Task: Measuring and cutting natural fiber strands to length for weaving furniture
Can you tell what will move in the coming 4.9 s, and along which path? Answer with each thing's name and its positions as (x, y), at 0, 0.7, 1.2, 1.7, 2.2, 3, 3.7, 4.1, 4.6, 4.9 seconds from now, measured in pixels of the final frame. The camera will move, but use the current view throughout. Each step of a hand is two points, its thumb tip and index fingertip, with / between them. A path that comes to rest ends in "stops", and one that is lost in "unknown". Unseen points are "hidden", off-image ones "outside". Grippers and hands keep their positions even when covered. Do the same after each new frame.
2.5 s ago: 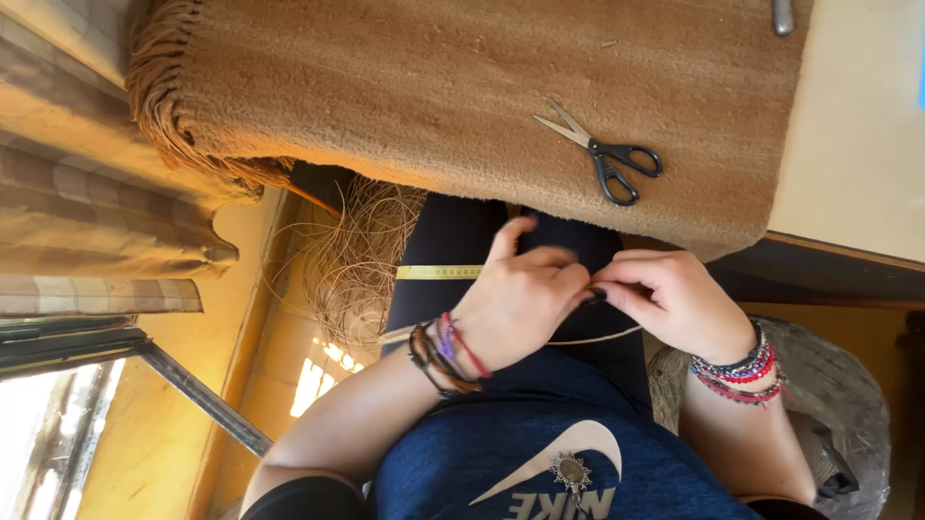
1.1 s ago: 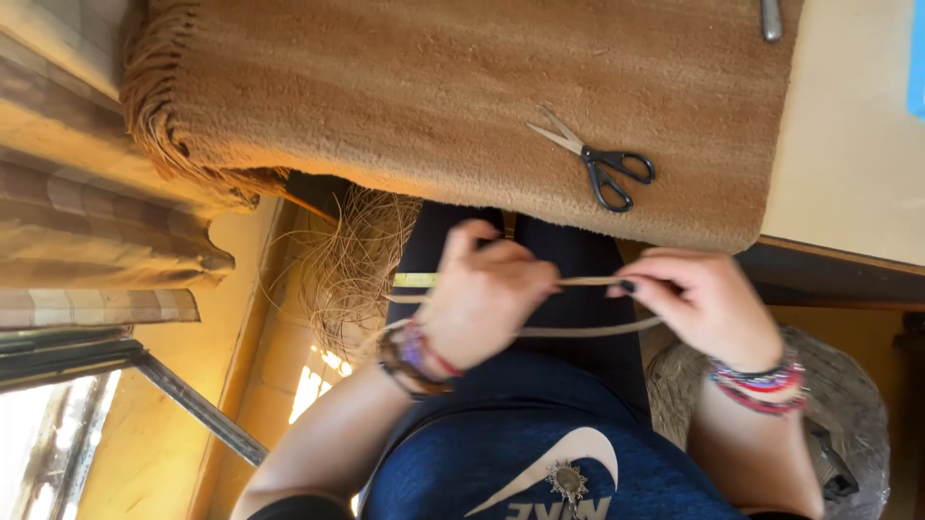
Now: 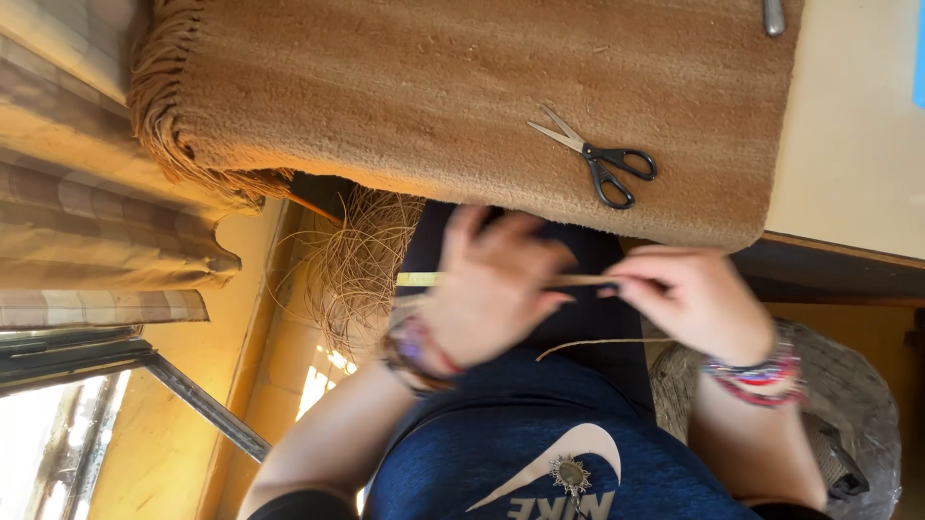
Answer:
black-handled scissors: (594, 153) (594, 153) (594, 153) (594, 153) (591, 150) (554, 260) (551, 251) (539, 249) (587, 148) (586, 150)
bunch of tan fiber strands: (582, 280) (588, 285) (551, 260) (568, 282) (542, 235) (517, 232) (523, 242) (517, 245) (521, 244) (506, 199)
left hand: (563, 298)/(567, 258) (585, 284)/(578, 276) (502, 264)/(499, 249) (515, 288)/(508, 291) (518, 254)/(516, 255) (497, 248)/(505, 262) (514, 255)/(519, 280) (513, 259)/(513, 286) (511, 259)/(519, 286) (507, 209)/(529, 205)
right hand: (614, 284)/(605, 286) (598, 285)/(590, 289) (632, 278)/(621, 272) (623, 283)/(616, 287) (619, 196)/(623, 147) (552, 312)/(537, 281) (557, 294)/(561, 301) (551, 284)/(543, 294) (594, 212)/(578, 180) (565, 237)/(541, 245)

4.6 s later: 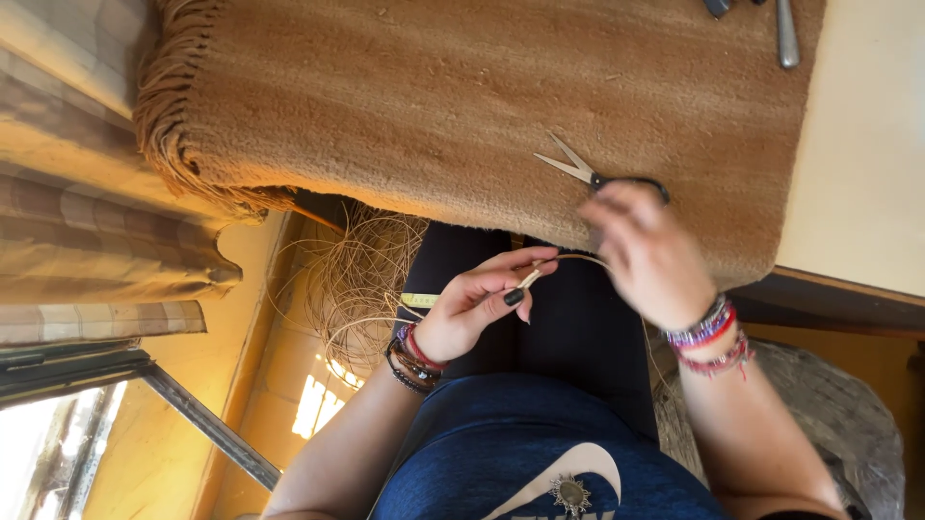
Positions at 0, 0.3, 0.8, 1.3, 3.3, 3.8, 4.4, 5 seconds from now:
bunch of tan fiber strands: (530, 277) (515, 229) (536, 231) (551, 235) (596, 318) (574, 278) (581, 265) (597, 286)
left hand: (520, 293)/(527, 319) (517, 242)/(539, 238) (540, 239)/(562, 234) (554, 245)/(574, 239) (596, 338)/(590, 286) (442, 272)/(431, 279) (428, 269)/(433, 268) (517, 291)/(526, 289)
right hand: (602, 239)/(587, 208) (573, 267)/(548, 274) (564, 265)/(546, 279) (553, 271)/(545, 278) (613, 324)/(607, 319) (723, 308)/(716, 315) (728, 301)/(717, 306) (678, 309)/(664, 305)

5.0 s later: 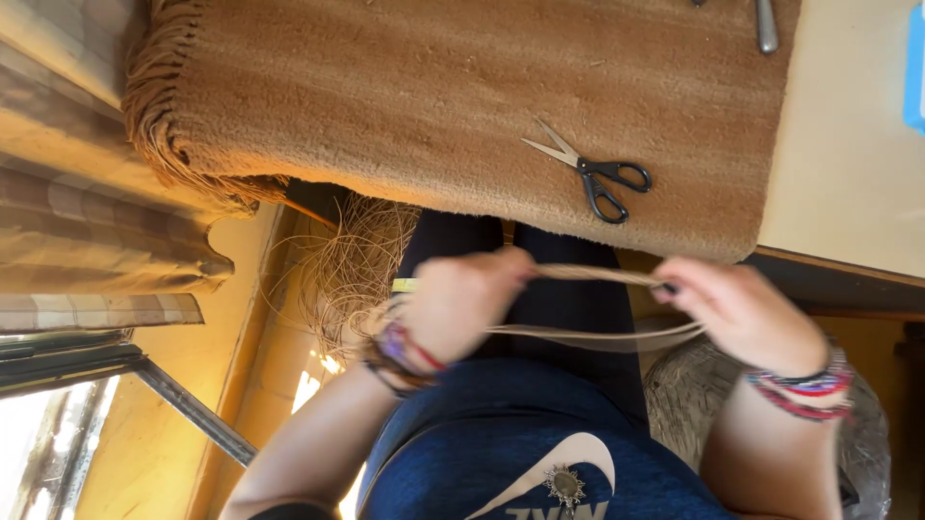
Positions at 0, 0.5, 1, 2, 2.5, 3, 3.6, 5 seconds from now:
bunch of tan fiber strands: (590, 273) (595, 306) (569, 266) (592, 301) (566, 253) (580, 259) (599, 281) (581, 258)
left hand: (511, 278)/(519, 276) (590, 321)/(584, 295) (447, 270)/(441, 270) (582, 303)/(555, 305) (454, 284)/(455, 263) (447, 255)/(452, 256) (547, 290)/(534, 289) (503, 268)/(513, 257)
right hand: (670, 294)/(657, 291) (610, 307)/(603, 298) (701, 294)/(689, 289) (614, 299)/(619, 305) (702, 299)/(690, 286) (713, 294)/(703, 302) (664, 293)/(652, 283) (682, 277)/(652, 268)

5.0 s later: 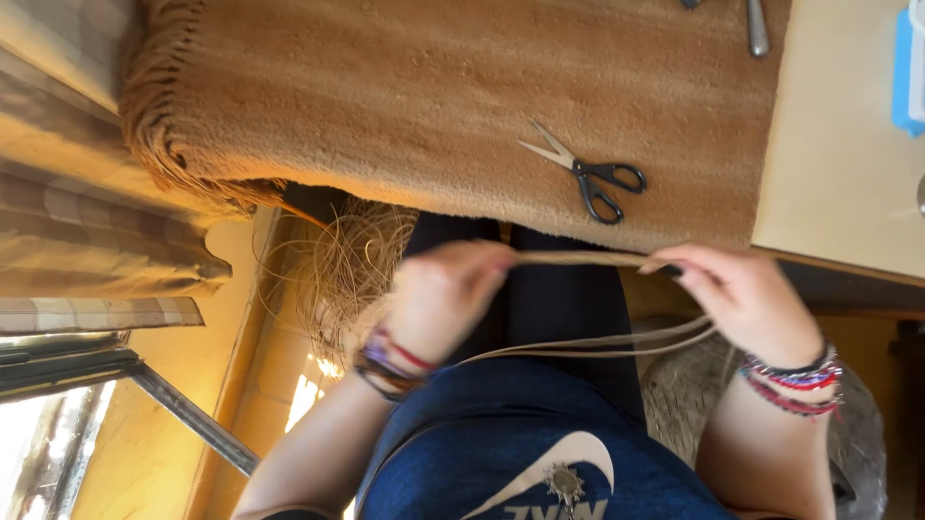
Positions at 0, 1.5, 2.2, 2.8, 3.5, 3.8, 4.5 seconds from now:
black-handled scissors: (584, 170) (584, 170) (590, 178) (580, 280) (568, 279) (589, 223) (611, 172)
bunch of tan fiber strands: (578, 259) (572, 284) (521, 243) (525, 245) (541, 267) (529, 257) (526, 242)
left hand: (501, 269)/(511, 258) (507, 293)/(509, 289) (508, 256)/(508, 267) (501, 261)/(508, 265) (531, 273)/(518, 306) (520, 265)/(541, 250) (515, 253)/(526, 285)
right hand: (679, 277)/(649, 268) (641, 287)/(629, 288) (616, 216)/(613, 171) (591, 334)/(564, 304) (569, 317)/(572, 320) (591, 271)/(594, 230) (587, 246)/(571, 226)

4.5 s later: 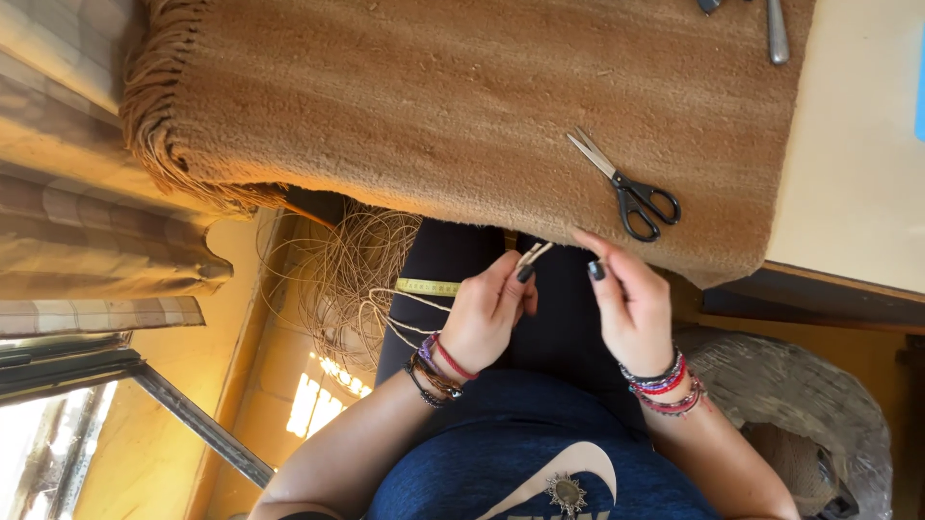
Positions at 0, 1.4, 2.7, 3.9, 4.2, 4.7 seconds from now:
bunch of tan fiber strands: (533, 254) (525, 238) (585, 318) (589, 290) (574, 285) (596, 298)
left hand: (522, 266)/(532, 298) (528, 238)/(560, 243) (558, 294)/(552, 227) (493, 289)/(488, 290) (457, 292)/(445, 288) (497, 292)/(488, 294)
right hand: (596, 261)/(579, 240) (547, 288)/(554, 286) (620, 317)/(596, 307) (694, 315)/(676, 292) (716, 322)/(697, 297) (709, 325)/(690, 293)

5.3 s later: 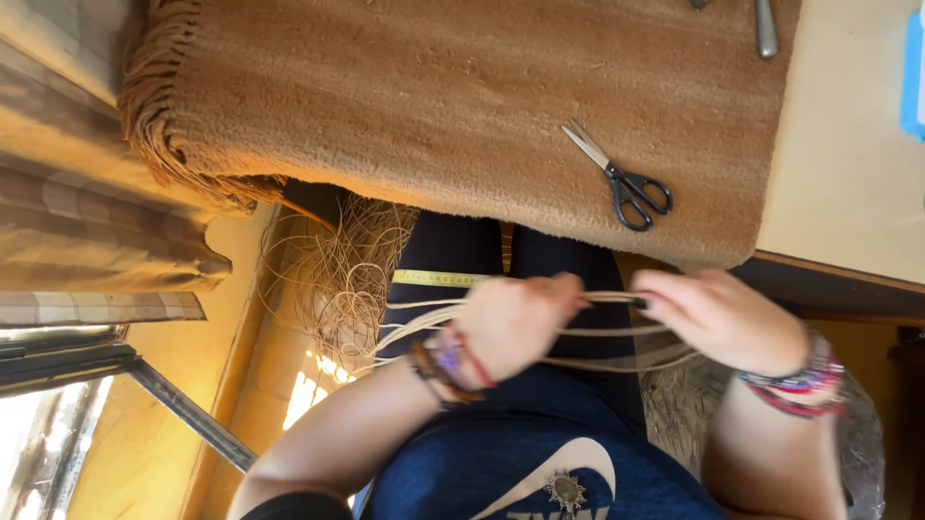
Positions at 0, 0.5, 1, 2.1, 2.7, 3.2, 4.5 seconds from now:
bunch of tan fiber strands: (607, 298) (592, 303) (578, 269) (605, 301) (591, 311) (572, 255) (558, 244)
left hand: (580, 303)/(563, 306) (567, 319)/(555, 279) (446, 261)/(429, 276) (583, 305)/(562, 303) (591, 321)/(572, 302) (452, 261)/(437, 267) (531, 242)/(523, 241)
right hand: (643, 306)/(645, 299) (646, 311)/(639, 303) (740, 304)/(722, 290) (634, 305)/(636, 307) (602, 310)/(613, 309) (707, 307)/(693, 284) (602, 296)/(596, 268)

